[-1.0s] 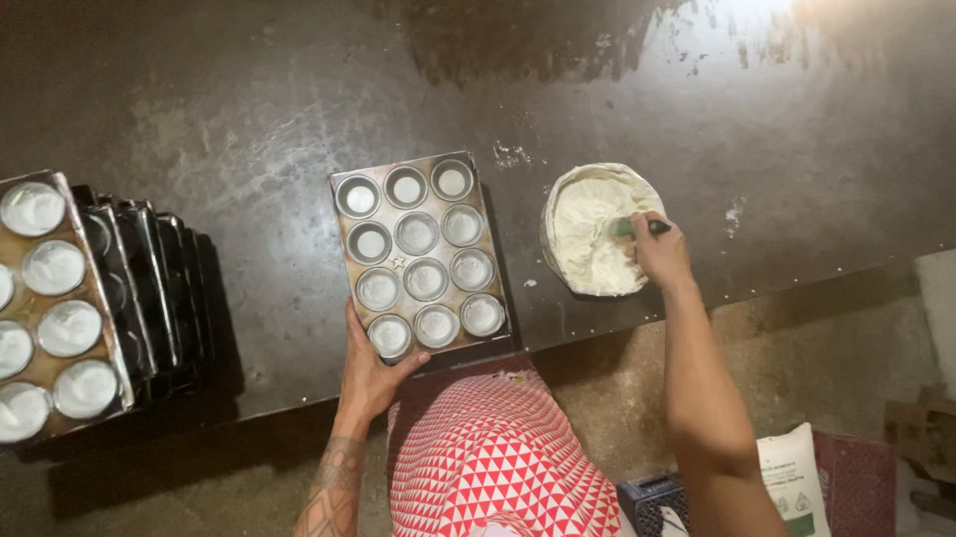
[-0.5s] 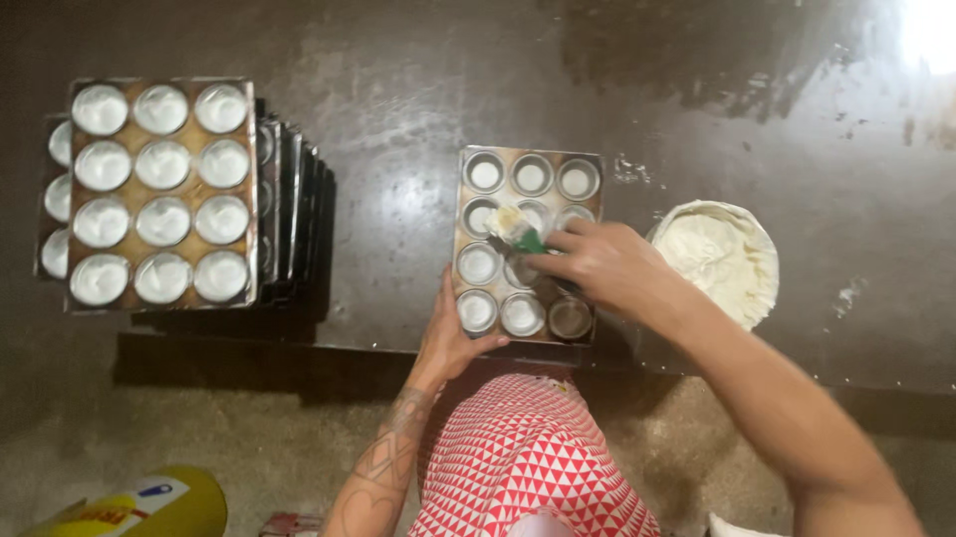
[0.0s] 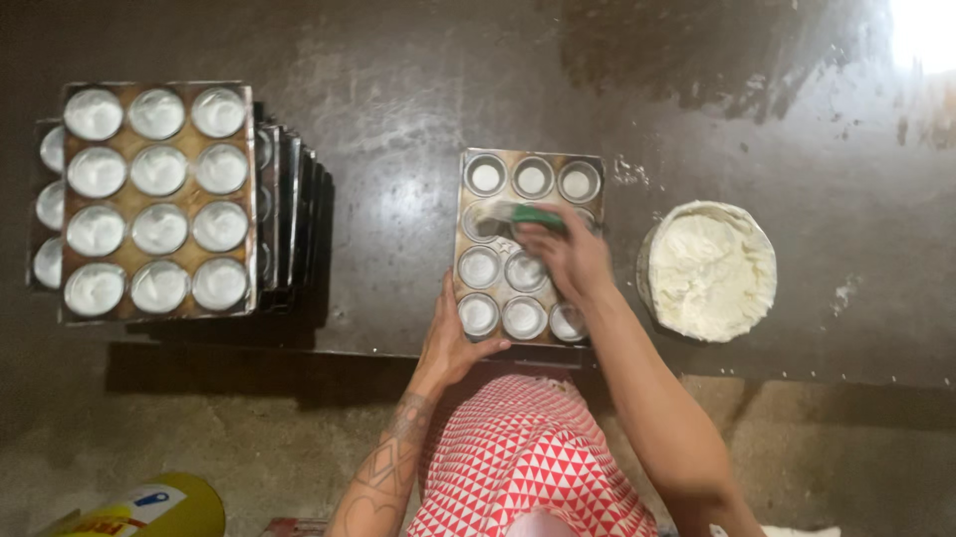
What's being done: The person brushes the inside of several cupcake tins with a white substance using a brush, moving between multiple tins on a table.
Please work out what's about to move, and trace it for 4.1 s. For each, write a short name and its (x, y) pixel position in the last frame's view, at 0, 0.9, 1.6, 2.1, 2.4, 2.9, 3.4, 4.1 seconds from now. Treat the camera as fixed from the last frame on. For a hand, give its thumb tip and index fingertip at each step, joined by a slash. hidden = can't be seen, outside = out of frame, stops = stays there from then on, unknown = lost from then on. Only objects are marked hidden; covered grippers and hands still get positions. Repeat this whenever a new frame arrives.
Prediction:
green-handled pastry brush: (527, 218) (623, 214) (731, 278) (654, 235) (541, 192) (681, 240) (705, 257) (511, 172)
right hand: (565, 206)/(540, 207) (653, 252)/(631, 220) (757, 272)/(737, 268) (662, 254)/(661, 231) (546, 195)/(537, 190) (714, 247)/(696, 238) (716, 252)/(710, 251) (543, 145)/(516, 155)

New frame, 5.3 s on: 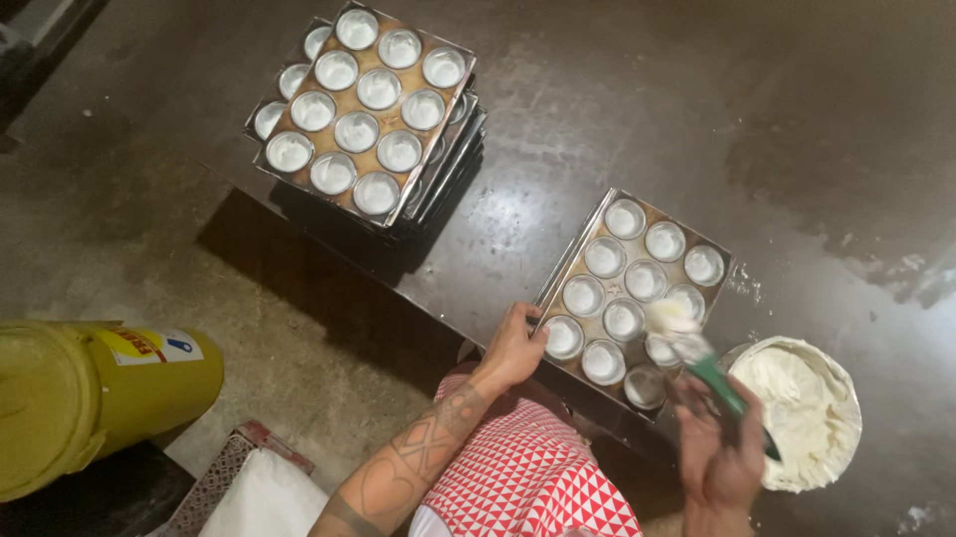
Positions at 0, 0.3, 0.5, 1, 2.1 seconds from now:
green-handled pastry brush: (715, 382) (812, 405) (872, 430) (802, 443) (779, 492)
twelve-cup metal cupcake tin: (635, 300) (642, 290) (561, 174) (344, 113) (372, 124)
left hand: (544, 327)/(536, 313) (555, 327)/(560, 307) (482, 285)/(482, 262) (394, 206)/(373, 198) (383, 206)/(355, 212)
right hand: (759, 412)/(731, 381) (865, 449)/(820, 428) (925, 504)/(885, 463) (851, 499)/(822, 468) outside

